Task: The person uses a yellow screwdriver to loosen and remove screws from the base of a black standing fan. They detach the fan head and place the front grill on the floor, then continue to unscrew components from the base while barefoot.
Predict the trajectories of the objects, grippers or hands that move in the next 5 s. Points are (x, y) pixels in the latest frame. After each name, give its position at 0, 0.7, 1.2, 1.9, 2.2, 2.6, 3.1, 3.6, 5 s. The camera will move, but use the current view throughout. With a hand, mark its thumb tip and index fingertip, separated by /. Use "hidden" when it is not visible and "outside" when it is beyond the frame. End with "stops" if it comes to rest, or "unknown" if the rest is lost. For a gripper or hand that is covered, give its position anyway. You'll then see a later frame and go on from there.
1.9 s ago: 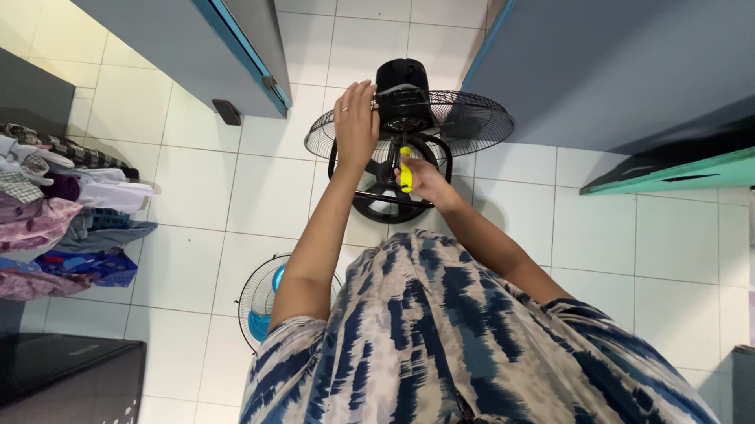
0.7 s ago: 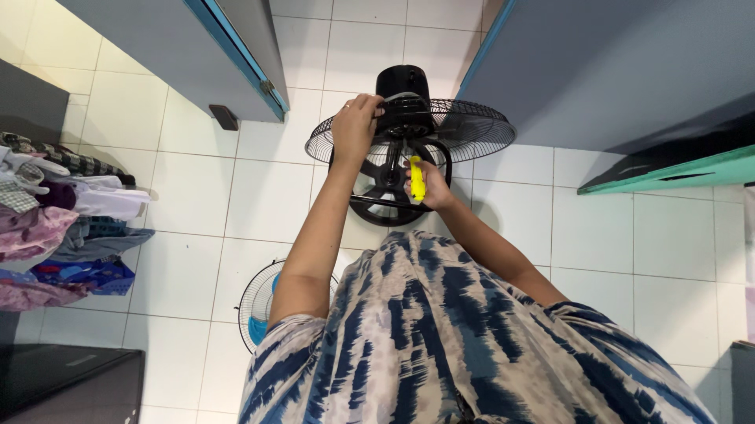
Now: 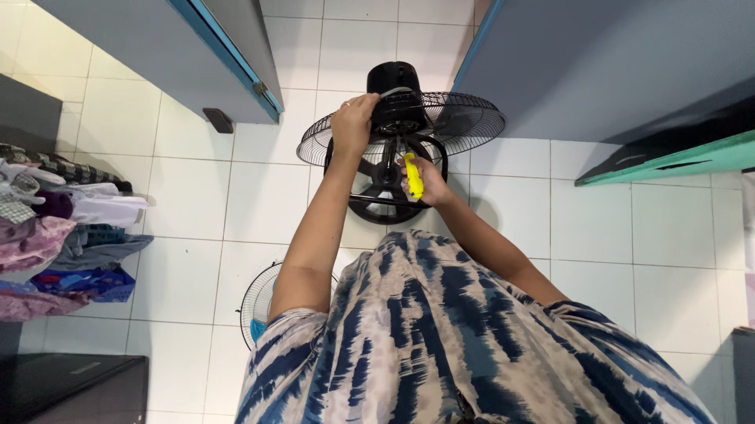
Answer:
right hand: (411, 160)/(400, 162) (410, 159)/(398, 161) (411, 158)/(399, 160) (414, 156)/(401, 159) (414, 156)/(400, 157) (408, 156)/(407, 157) (407, 152)/(408, 154) (403, 152)/(400, 149) (405, 138)/(400, 139)

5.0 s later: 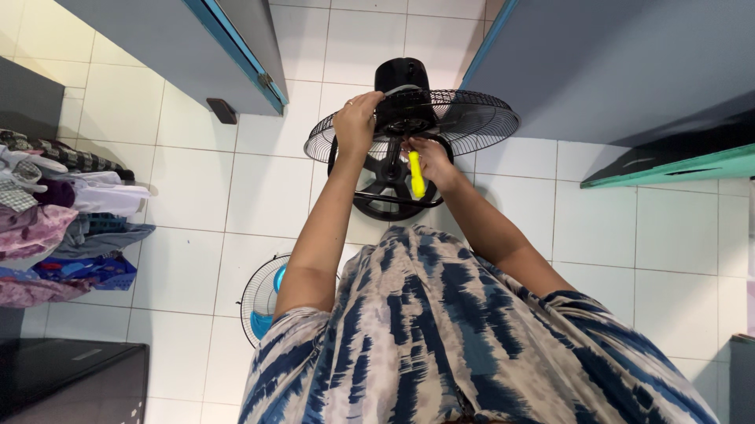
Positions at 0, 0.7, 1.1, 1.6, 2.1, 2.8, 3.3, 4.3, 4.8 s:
yellow-handled screwdriver: (415, 167) (411, 169) (413, 170) (412, 170) (414, 171) (416, 173) (415, 175) (423, 202) (429, 217)
black wire rear fan grill: (410, 122) (412, 124) (411, 123) (411, 124) (412, 123) (414, 124) (405, 133) (419, 169) (425, 184)
left hand: (367, 109)/(379, 95) (366, 109)/(378, 94) (366, 108)/(378, 94) (366, 111)/(378, 96) (363, 110)/(377, 96) (362, 111)/(374, 95) (371, 120)/(381, 106) (372, 153)/(384, 137) (382, 181)/(391, 164)
right hand: (411, 138)/(407, 139) (407, 140)/(407, 143) (407, 155)/(402, 154) (414, 152)/(404, 155) (408, 155)/(413, 158) (405, 160)/(410, 151) (402, 161)/(402, 147) (418, 182)/(416, 172) (424, 195)/(418, 182)

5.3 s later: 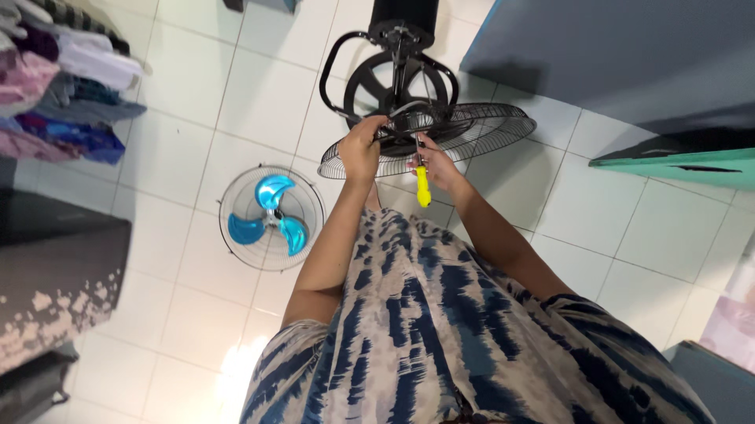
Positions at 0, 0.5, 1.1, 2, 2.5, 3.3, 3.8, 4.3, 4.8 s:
yellow-handled screwdriver: (421, 177) (429, 190) (432, 198) (468, 198) (471, 143) (444, 141) (440, 138) (443, 105) (450, 135)
black wire rear fan grill: (425, 140) (428, 156) (425, 158) (421, 167) (413, 175) (407, 184) (400, 209) (384, 216) (377, 217)
gray power cord: (407, 107) (407, 107) (407, 107) (407, 107) (411, 133) (404, 141) (402, 125) (410, 77) (430, 127)
left hand: (370, 139)/(382, 118) (372, 160)/(382, 140) (372, 164)/(383, 146) (370, 163)/(380, 146) (371, 168)/(386, 157) (373, 180)/(385, 170) (369, 207)/(380, 200) (355, 220)/(366, 209) (352, 223)/(362, 213)
right hand: (420, 150)/(418, 134) (423, 164)/(419, 149) (425, 172)/(420, 155) (456, 187)/(437, 168) (428, 154)/(421, 143) (414, 153)/(412, 148) (410, 131)/(411, 130) (418, 86)/(417, 84) (433, 113)/(432, 114)

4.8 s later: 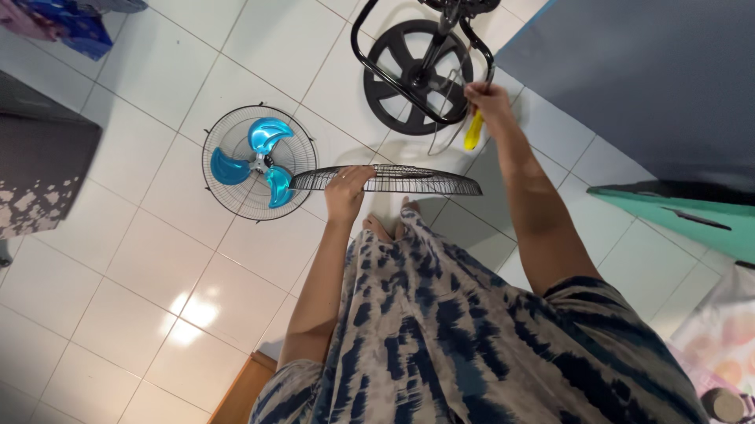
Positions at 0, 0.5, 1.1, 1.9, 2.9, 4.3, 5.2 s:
yellow-handled screwdriver: (478, 118) (461, 145) (453, 152) (424, 150) (417, 159) (342, 201) (334, 207)
black wire rear fan grill: (387, 180) (383, 180) (366, 182) (335, 193) (312, 176) (303, 263) (295, 272)
gray power cord: (455, 106) (445, 128) (440, 132) (409, 153) (422, 149) stops
left hand: (358, 180)/(372, 171) (350, 188)/(360, 176) (328, 198)/(335, 185) (291, 228)/(288, 226) (295, 251)/(293, 255) (369, 275)/(362, 293) (364, 274)/(362, 292)
right hand: (467, 90)/(465, 91) (447, 121)/(450, 115) (436, 133)/(446, 123) (403, 145)/(404, 128) (395, 156)/(395, 138) (328, 209)/(323, 204) (320, 217)/(315, 207)

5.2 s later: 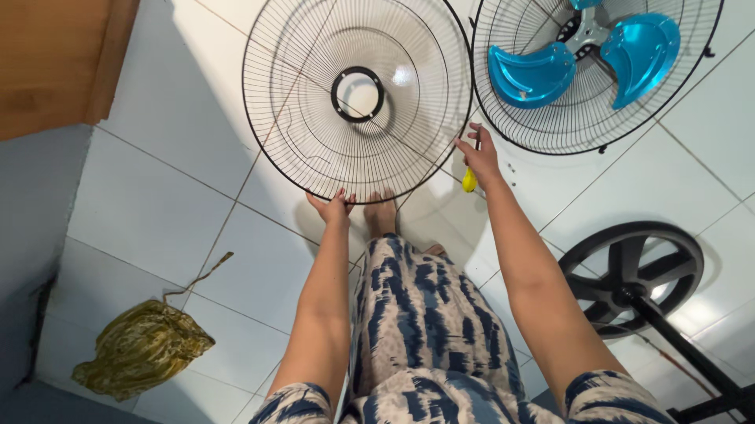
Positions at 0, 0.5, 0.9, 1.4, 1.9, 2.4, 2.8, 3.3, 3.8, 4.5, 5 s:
yellow-handled screwdriver: (472, 170) (468, 184) (471, 211) (476, 233) (470, 248) (491, 242) (492, 246) (465, 262) (482, 274) (534, 359) outside
black wire rear fan grill: (357, 94) (360, 83) (367, 82) (423, 106) stops
left hand: (343, 199)/(309, 190) (362, 185)/(330, 178) (362, 181)/(347, 178) (481, 198)/(484, 190) (495, 186)/(493, 182) (476, 170)/(480, 167) (476, 167)/(483, 163) (458, 187)/(460, 183) (465, 220)/(466, 216) (479, 247)/(443, 274) (528, 276)/(551, 265)
right hand: (457, 142)/(471, 126) (466, 169)/(471, 157) (472, 195)/(480, 186) (479, 217)/(484, 210) (477, 227)/(483, 230) (505, 224)/(503, 223) (507, 228)/(504, 225) (472, 252)/(483, 239) (497, 271)/(494, 259) (542, 365)/(541, 344) outside/(630, 412)

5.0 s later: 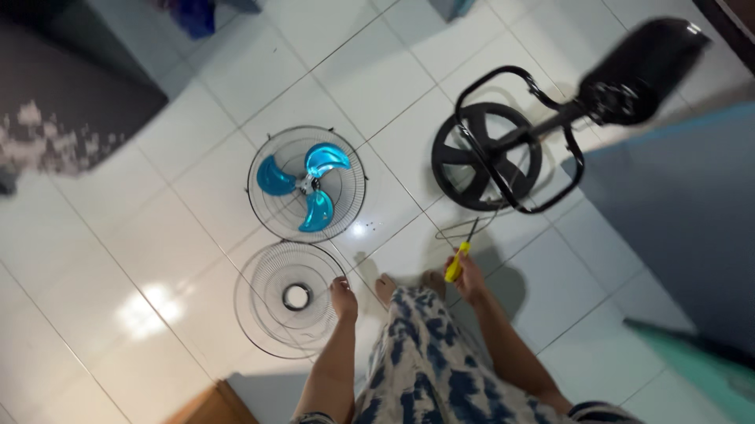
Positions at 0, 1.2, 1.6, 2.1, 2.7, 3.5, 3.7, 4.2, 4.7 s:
yellow-handled screwdriver: (460, 254) (558, 175) (552, 174) (554, 173) (556, 172) (559, 172) (562, 168) (557, 168) (552, 172)
left hand: (346, 283)/(344, 271) (484, 149)/(488, 142) (577, 94)/(597, 75) (583, 89)/(610, 72) (591, 88)/(611, 69) (590, 88)/(617, 68) (585, 87)/(618, 67) (593, 84)/(617, 57) (538, 178)/(532, 177)
right hand: (462, 244)/(452, 241) (565, 173)/(551, 168) (558, 172)/(543, 169) (561, 173)/(544, 169) (562, 173)/(545, 169) (565, 171)/(549, 169) (573, 170)/(549, 162) (569, 168)/(549, 164) (561, 172)/(546, 166)

